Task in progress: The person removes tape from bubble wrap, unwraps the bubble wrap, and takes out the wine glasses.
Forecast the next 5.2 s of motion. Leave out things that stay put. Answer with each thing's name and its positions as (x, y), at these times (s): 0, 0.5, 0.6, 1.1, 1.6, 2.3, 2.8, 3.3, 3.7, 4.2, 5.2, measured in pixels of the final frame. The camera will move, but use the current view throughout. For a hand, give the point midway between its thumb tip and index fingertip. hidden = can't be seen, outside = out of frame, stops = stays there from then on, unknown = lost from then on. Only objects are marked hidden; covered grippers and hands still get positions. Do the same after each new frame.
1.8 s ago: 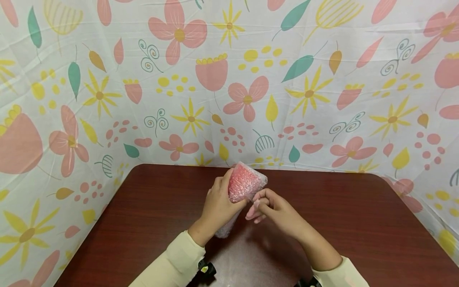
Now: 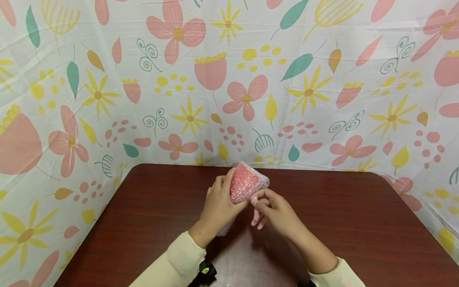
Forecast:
clear bubble wrap sheet: (240, 195) (241, 195) (240, 195) (239, 194) (239, 194) (240, 204) (243, 214) (253, 227) (251, 228) (242, 230) (226, 234)
red plastic wine glass: (240, 193) (241, 193) (240, 193) (238, 192) (238, 192) (241, 196) (245, 203) (252, 218) (249, 219) (241, 220) (232, 220)
small piece of tape: hidden hidden hidden (255, 196) (256, 194) (259, 191) (263, 192) (255, 196) (252, 199) (235, 202) hidden
left hand: (249, 184) (249, 184) (249, 184) (247, 182) (247, 182) (251, 185) (250, 188) (253, 205) (251, 204) (236, 203) (220, 214)
right hand: (259, 200) (259, 200) (259, 200) (260, 200) (262, 197) (265, 194) (269, 190) (261, 196) (257, 197) (242, 201) (218, 209)

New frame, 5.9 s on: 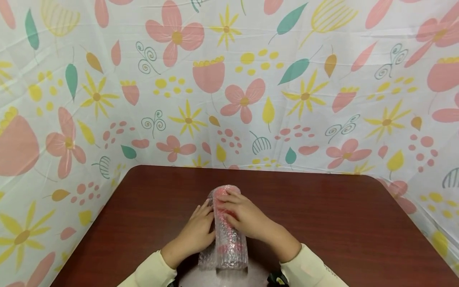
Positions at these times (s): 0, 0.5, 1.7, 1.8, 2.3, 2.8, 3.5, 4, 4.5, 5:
red plastic wine glass: (229, 220) (231, 218) (232, 218) (232, 218) (234, 218) (236, 217) (238, 217) (239, 217) (241, 217) (244, 217)
right hand: (228, 211) (225, 209) (225, 208) (225, 207) (227, 207) (229, 206) (231, 207) (231, 207) (234, 207) (237, 207)

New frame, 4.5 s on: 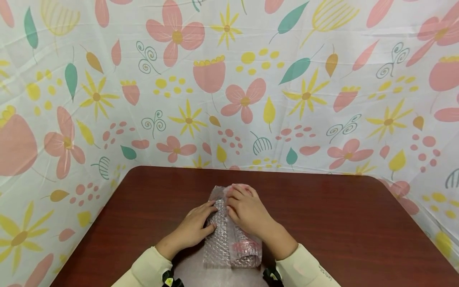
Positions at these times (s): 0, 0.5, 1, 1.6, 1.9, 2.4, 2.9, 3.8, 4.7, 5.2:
clear bubble wrap sheet: (230, 230) (232, 229) (233, 228) (235, 227) (237, 227) (239, 227) (241, 227) (239, 228) stops
red plastic wine glass: (242, 218) (245, 218) (247, 217) (250, 217) (252, 217) (255, 217) (256, 217) (259, 217) (261, 217) (263, 216)
small piece of tape: hidden (227, 220) (227, 220) (227, 220) (227, 220) (227, 220) (227, 220) hidden hidden (212, 220)
right hand: (234, 208) (238, 208) (240, 207) (245, 206) (248, 206) (252, 206) (256, 205) (262, 208) stops

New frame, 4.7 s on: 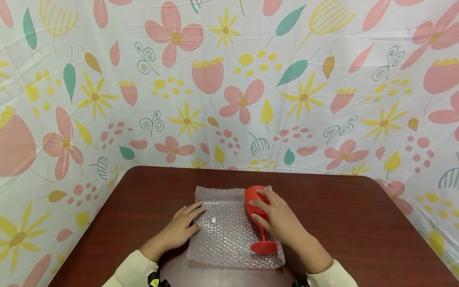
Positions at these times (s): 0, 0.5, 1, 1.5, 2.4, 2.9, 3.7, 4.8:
clear bubble wrap sheet: (235, 227) (233, 227) (233, 226) (233, 225) (234, 225) (234, 224) hidden (233, 215)
red plastic wine glass: (259, 217) (261, 216) (264, 216) (267, 216) (276, 216) (277, 217) (281, 211) (303, 193)
right hand: (259, 211) (259, 209) (264, 209) (268, 207) (284, 209) (288, 211) (292, 209) (304, 203)

